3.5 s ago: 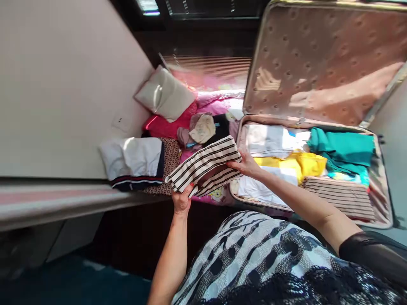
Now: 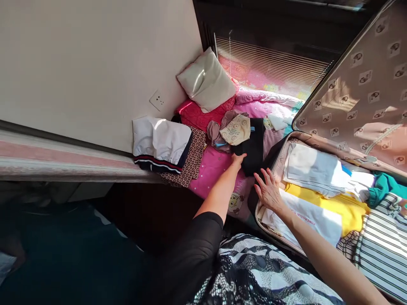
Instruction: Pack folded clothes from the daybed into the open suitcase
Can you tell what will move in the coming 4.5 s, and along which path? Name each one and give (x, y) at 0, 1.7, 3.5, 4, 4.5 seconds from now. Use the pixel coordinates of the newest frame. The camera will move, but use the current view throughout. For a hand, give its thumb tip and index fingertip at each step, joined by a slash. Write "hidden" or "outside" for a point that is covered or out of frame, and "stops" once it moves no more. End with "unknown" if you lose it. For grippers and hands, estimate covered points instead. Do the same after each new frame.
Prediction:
black folded garment: (252, 148) (308, 198) (316, 194) stops
cream printed cloth with blue straps: (235, 130) (235, 130) (271, 152) (306, 164) (335, 174)
left hand: (248, 155)/(239, 151) (278, 209)/(275, 186) (274, 162)/(270, 154) unknown
right hand: (256, 185)/(254, 175) (315, 176)/(327, 169) (301, 171)/(303, 160) (402, 229)/(406, 218) (354, 167)/(369, 155)

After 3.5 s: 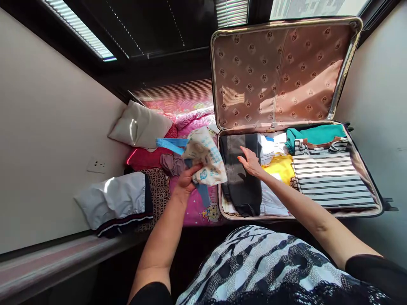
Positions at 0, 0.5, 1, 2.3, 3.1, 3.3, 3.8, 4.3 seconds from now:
cream printed cloth with blue straps: (205, 157) (240, 149) (267, 144) (276, 142) (275, 138) (271, 145) (276, 142) (278, 143)
right hand: (237, 157)/(238, 148) (309, 159)/(311, 149) (271, 133)/(275, 120) (290, 145)/(285, 146) (278, 143)/(275, 134) (274, 147)/(273, 138) (277, 139)/(282, 143) (247, 184)/(240, 171)

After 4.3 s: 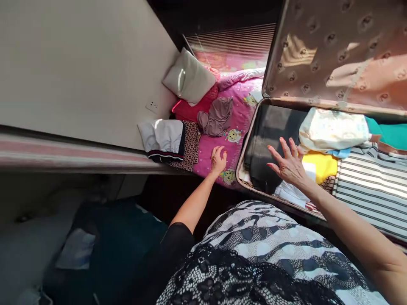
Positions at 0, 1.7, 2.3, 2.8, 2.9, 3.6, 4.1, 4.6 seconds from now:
pale pink garment: (216, 117) (231, 152) (323, 182) (318, 178) (321, 178) (385, 147) (368, 145) (348, 145)
left hand: (224, 152)/(225, 147) (219, 161)/(222, 155) (302, 178)/(300, 170) (311, 177)/(311, 166) (316, 177)/(312, 165) (375, 128)/(355, 125) (349, 144)/(352, 119) (336, 153)/(337, 134)
right hand: (270, 163)/(268, 147) (273, 140)/(254, 144) (360, 204)/(354, 195) (353, 189)/(358, 181) (360, 188)/(363, 178) outside outside (366, 155)/(368, 146)

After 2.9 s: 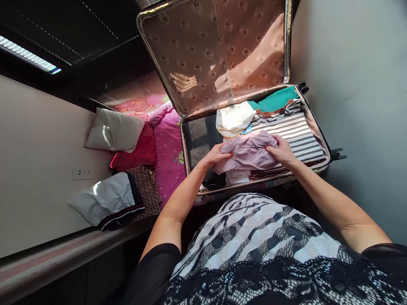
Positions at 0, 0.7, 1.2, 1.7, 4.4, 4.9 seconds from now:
pale pink garment: (248, 152) (257, 114) (262, 115) (258, 120) (270, 112) (270, 112)
white and navy jacket: (109, 200) (109, 200) (109, 200) (109, 200) (114, 188) (183, 154)
left hand: (234, 155)/(234, 148) (234, 109)/(232, 111) (247, 121)/(239, 105) (251, 130)/(244, 117) (117, 205)/(109, 197) (193, 160)/(176, 140)
right hand: (264, 146)/(266, 138) (279, 99)/(285, 84) (275, 108)/(285, 93) (265, 122)/(265, 115) (130, 204)/(130, 167) (186, 151)/(192, 149)

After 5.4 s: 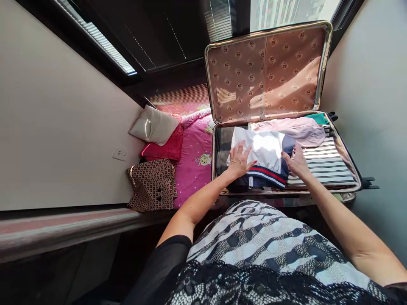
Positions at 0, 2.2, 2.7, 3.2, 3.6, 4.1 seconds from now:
brown patterned garment: (153, 184) (175, 184) (207, 180) (200, 177) (191, 176) (191, 176)
small black frilly item: hidden (120, 164) (127, 166) (134, 167) (190, 156) (278, 104)
left hand: (255, 161)/(251, 147) (161, 199)/(161, 191) (149, 161)/(146, 160) (138, 167)/(138, 166) (185, 172)/(189, 167) (204, 179)/(204, 179)
right hand: (280, 152)/(286, 142) (147, 179)/(153, 175) (205, 160)/(206, 159) (195, 166)/(194, 156) (203, 159)/(198, 149) (279, 105)/(279, 103)

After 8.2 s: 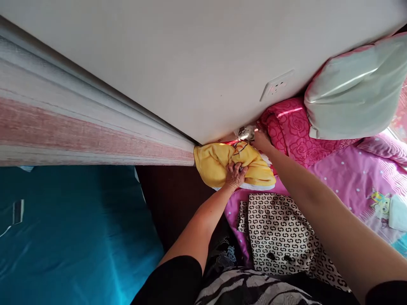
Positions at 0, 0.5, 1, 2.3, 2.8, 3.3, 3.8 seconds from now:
white sock: hidden (264, 152) hidden outside outside outside outside
left hand: (241, 173)/(245, 169) (242, 172)/(246, 168) (242, 171)/(245, 167) outside outside outside outside
right hand: (252, 144)/(251, 136) (262, 144)/(265, 147) unknown

